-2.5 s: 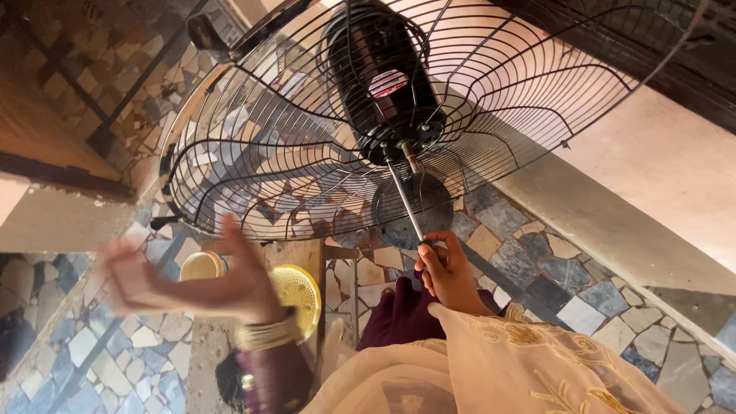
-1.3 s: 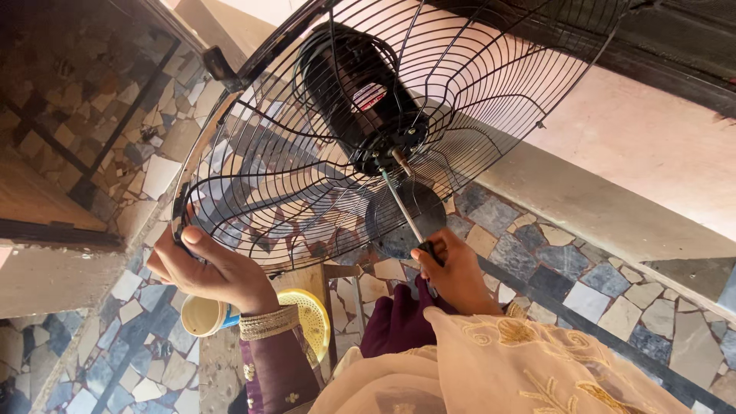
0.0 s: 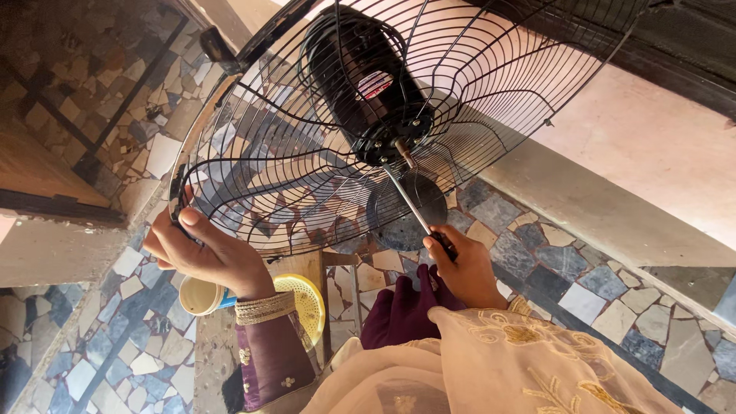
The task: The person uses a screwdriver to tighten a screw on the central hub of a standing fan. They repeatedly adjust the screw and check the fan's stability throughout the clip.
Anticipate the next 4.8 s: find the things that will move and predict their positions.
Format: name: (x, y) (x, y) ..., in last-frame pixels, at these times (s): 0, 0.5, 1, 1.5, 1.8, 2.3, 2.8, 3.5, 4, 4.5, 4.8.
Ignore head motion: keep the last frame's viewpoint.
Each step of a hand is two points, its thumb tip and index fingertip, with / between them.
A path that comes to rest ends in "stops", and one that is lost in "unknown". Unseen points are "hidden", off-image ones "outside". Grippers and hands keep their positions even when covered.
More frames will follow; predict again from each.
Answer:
black-handled screwdriver: (423, 224) (428, 223) (431, 226) (421, 227) (419, 231) (416, 227) (413, 229) (415, 235) (434, 220) (474, 218) (488, 219)
left hand: (183, 216)/(185, 207) (185, 217)/(184, 208) (186, 214)/(187, 204) (185, 217)/(185, 203) (185, 220)/(180, 203) (177, 217)/(179, 203) (175, 221)/(160, 201) (177, 216)/(176, 199) (248, 210)/(200, 207) (393, 188)/(345, 181) (376, 188)/(341, 183)
right hand: (428, 242)/(431, 230) (432, 241)/(434, 233) (434, 243)/(435, 234) (427, 248)/(425, 240) (426, 245)/(415, 243) (422, 241)/(415, 239) (420, 244)/(416, 242) (433, 238)/(408, 240) (440, 245)/(438, 240) (482, 243)/(486, 225) (498, 246)/(501, 226)

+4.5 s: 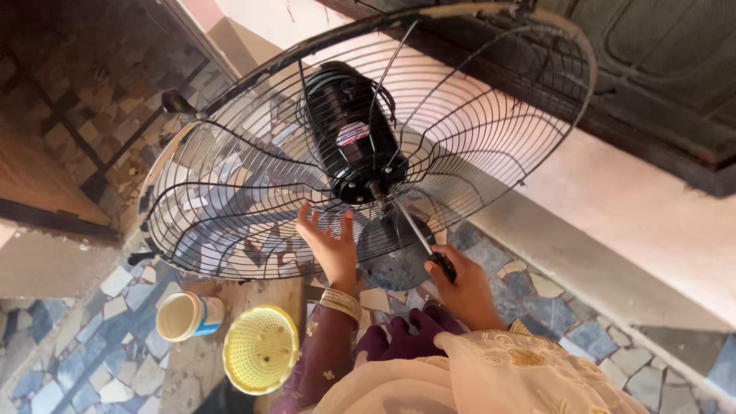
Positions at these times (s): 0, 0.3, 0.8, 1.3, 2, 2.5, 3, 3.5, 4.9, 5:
black-handled screwdriver: (424, 243) (437, 244) (440, 245) (439, 248) (437, 253) (439, 254) (434, 255) (435, 253) (433, 244) (436, 243)
left hand: (351, 211)/(308, 202) (337, 210)/(305, 203) (331, 206)/(311, 207) (329, 205)/(307, 204) (329, 205)/(307, 206) (329, 206)/(308, 207) (333, 208)/(313, 210) stops
right hand: (430, 266)/(435, 250) (444, 269)/(449, 252) (449, 271)/(450, 258) (446, 272)/(450, 260) (446, 266)/(433, 261) (445, 265)/(434, 260) (445, 260)/(428, 261) (452, 253)/(428, 257) (440, 257)/(428, 251) (446, 257)/(438, 251)

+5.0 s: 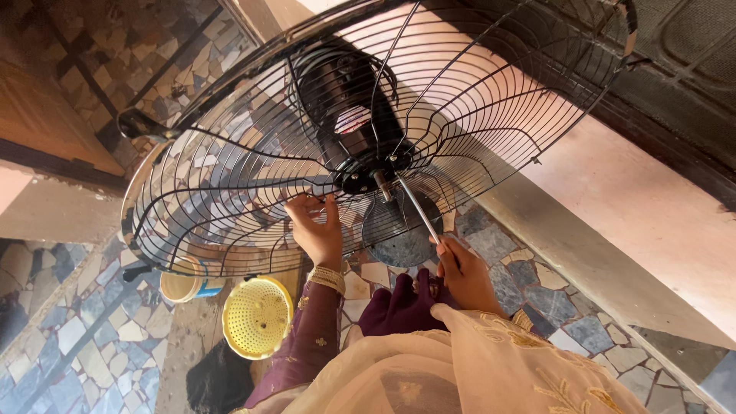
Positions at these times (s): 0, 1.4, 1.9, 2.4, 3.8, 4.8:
right hand: (441, 249)/(435, 242) (443, 266)/(426, 252) (441, 266)/(425, 253) (435, 251)/(415, 255) (435, 250)/(416, 252) (440, 268)/(441, 237)

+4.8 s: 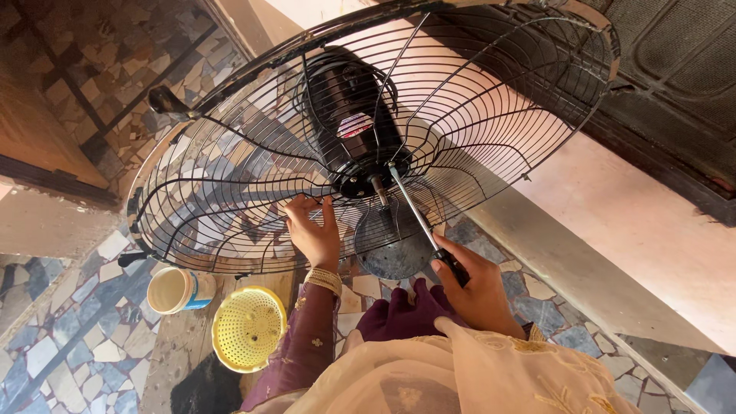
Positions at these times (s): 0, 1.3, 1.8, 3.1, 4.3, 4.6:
black-handled screwdriver: (427, 230) (428, 244) (428, 234) (426, 242) (420, 243) (419, 241)
right hand: (436, 265)/(437, 234) (436, 260)/(427, 241) (434, 259)/(431, 239) (434, 267)/(429, 248) (429, 266)/(423, 252) (429, 261)/(418, 248)

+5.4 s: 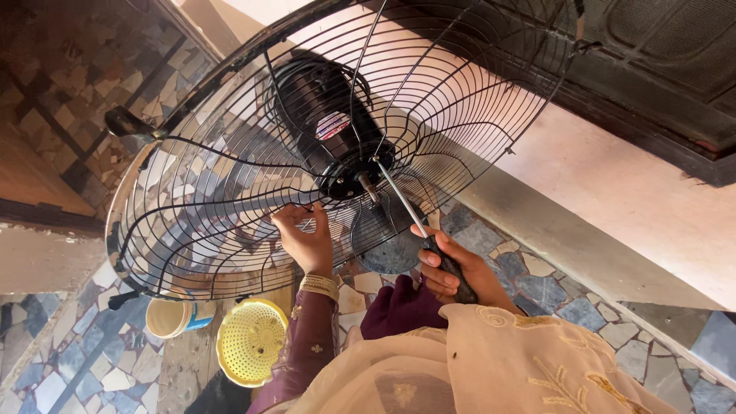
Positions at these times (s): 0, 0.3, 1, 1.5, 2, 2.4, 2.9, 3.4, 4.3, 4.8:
black-handled screwdriver: (424, 233) (420, 234) (414, 229) (415, 231) (406, 250) (406, 262) (403, 249) (394, 247) (394, 243) (393, 252)
left hand: (318, 206)/(297, 209) (318, 205)/(298, 207) (320, 205)/(299, 208) (321, 205)/(298, 207) (325, 214)/(300, 208) (341, 222)/(326, 211) (341, 224)/(326, 208) (342, 226)/(325, 206) (344, 225)/(329, 205) (336, 229)/(324, 206)
right hand: (446, 236)/(415, 232) (439, 237)/(412, 232) (423, 243)/(413, 237) (434, 234)/(404, 230) (419, 280)/(420, 245) (421, 277)/(410, 260) (417, 280)/(419, 255) (404, 274)/(407, 249) (404, 272)/(406, 245) (405, 274)/(400, 256)

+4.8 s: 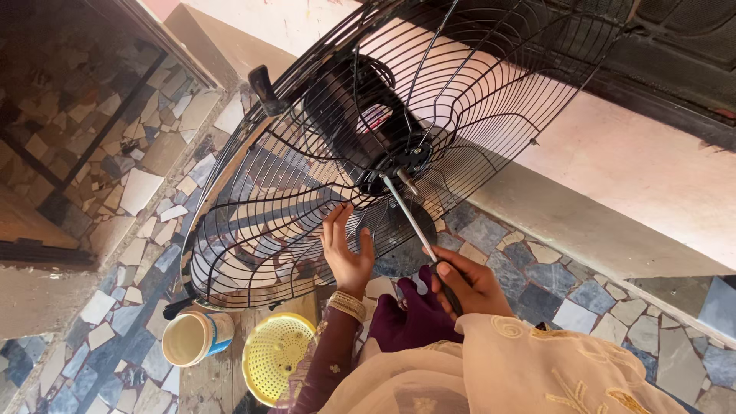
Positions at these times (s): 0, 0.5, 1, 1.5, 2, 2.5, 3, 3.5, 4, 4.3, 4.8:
black-handled screwdriver: (427, 245) (423, 249) (422, 239) (396, 247) (415, 245) (424, 235) (427, 235) (418, 232) (417, 240) (415, 242) (418, 232)
left hand: (363, 227)/(349, 205) (358, 226)/(346, 206) (351, 227)/(346, 204) (346, 223)/(341, 199) (347, 223)/(340, 202) (345, 222)/(340, 204) (345, 224)/(341, 205) (345, 226)/(339, 207) stops
right hand: (444, 266)/(433, 249) (420, 271)/(429, 258) (436, 250)/(436, 253) (408, 255)/(393, 253) (433, 267)/(428, 251) (441, 259)/(436, 239) (446, 257)/(441, 238) (427, 266)/(441, 256) (434, 264)/(420, 282) (421, 275)/(434, 262) (433, 263)/(436, 238)

